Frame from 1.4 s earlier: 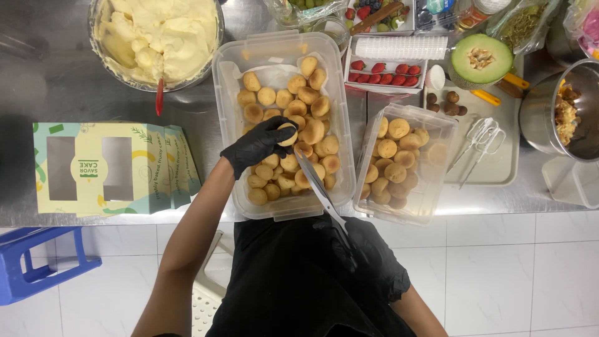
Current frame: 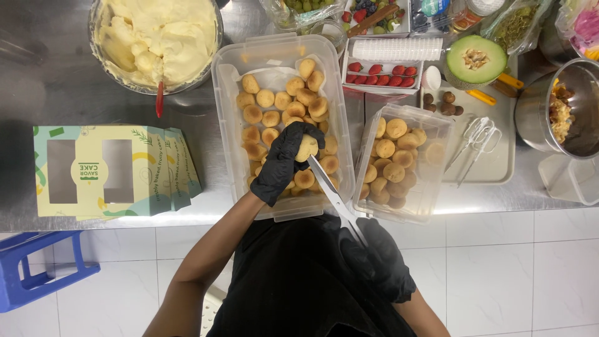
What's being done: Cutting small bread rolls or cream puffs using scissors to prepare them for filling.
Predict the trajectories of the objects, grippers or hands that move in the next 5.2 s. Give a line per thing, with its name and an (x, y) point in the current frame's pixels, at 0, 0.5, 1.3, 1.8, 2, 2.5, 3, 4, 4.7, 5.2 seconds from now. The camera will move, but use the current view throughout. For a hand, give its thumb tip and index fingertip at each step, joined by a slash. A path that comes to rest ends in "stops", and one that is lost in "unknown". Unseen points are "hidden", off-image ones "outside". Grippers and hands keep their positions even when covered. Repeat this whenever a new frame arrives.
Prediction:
metal scissors with black handles: (347, 217) (332, 249) (331, 221) (334, 216) (333, 217) (332, 218) (339, 220) (330, 248) (327, 225) (343, 209)
small golden cream puff: (305, 148) (327, 144) hidden hidden hidden hidden hidden hidden hidden hidden
small golden cream puff: (271, 119) (271, 119) (267, 109) (291, 140) (293, 141) (301, 148) (307, 154) hidden hidden hidden
small golden cream puff: hidden hidden hidden hidden hidden hidden hidden (311, 135) (282, 121) (303, 137)
left hand: (298, 130)/(316, 137) (322, 123)/(339, 133) (268, 116)/(269, 105) (290, 112)/(304, 131) (293, 115)/(306, 133) (300, 135)/(312, 145) (303, 138)/(318, 144) (321, 139)/(316, 124) (282, 123)/(279, 111) (312, 154)/(312, 116)
right hand: (343, 236)/(336, 223) (342, 267)/(340, 257) (342, 250)/(337, 221) (350, 243)/(338, 223) (349, 248)/(335, 222) (338, 245)/(333, 219) (360, 239)/(347, 227) (358, 284)/(343, 269) (338, 245)/(330, 222) (368, 233)/(351, 222)

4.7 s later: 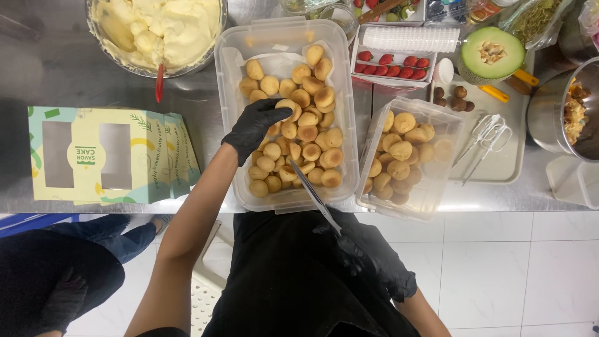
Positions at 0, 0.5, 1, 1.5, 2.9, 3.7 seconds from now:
metal scissors with black handles: (330, 219) (347, 204) (347, 209) (362, 211) (342, 216) (346, 214)
small golden cream puff: (287, 110) (309, 128) (314, 137) (318, 140) hidden hidden
small golden cream puff: (255, 69) (255, 69) (255, 69) (255, 69) (269, 69) (316, 135)
left hand: (288, 112)/(285, 99) (319, 146)/(321, 107) (318, 153)/(325, 122) (324, 155)/(327, 126) (271, 71)/(265, 61) (316, 113)/(329, 132)
right hand: (341, 240)/(333, 216) (372, 229)/(355, 216) (364, 235)/(357, 223) (375, 238)/(359, 227) (366, 236)/(346, 229) (356, 235)/(340, 230)

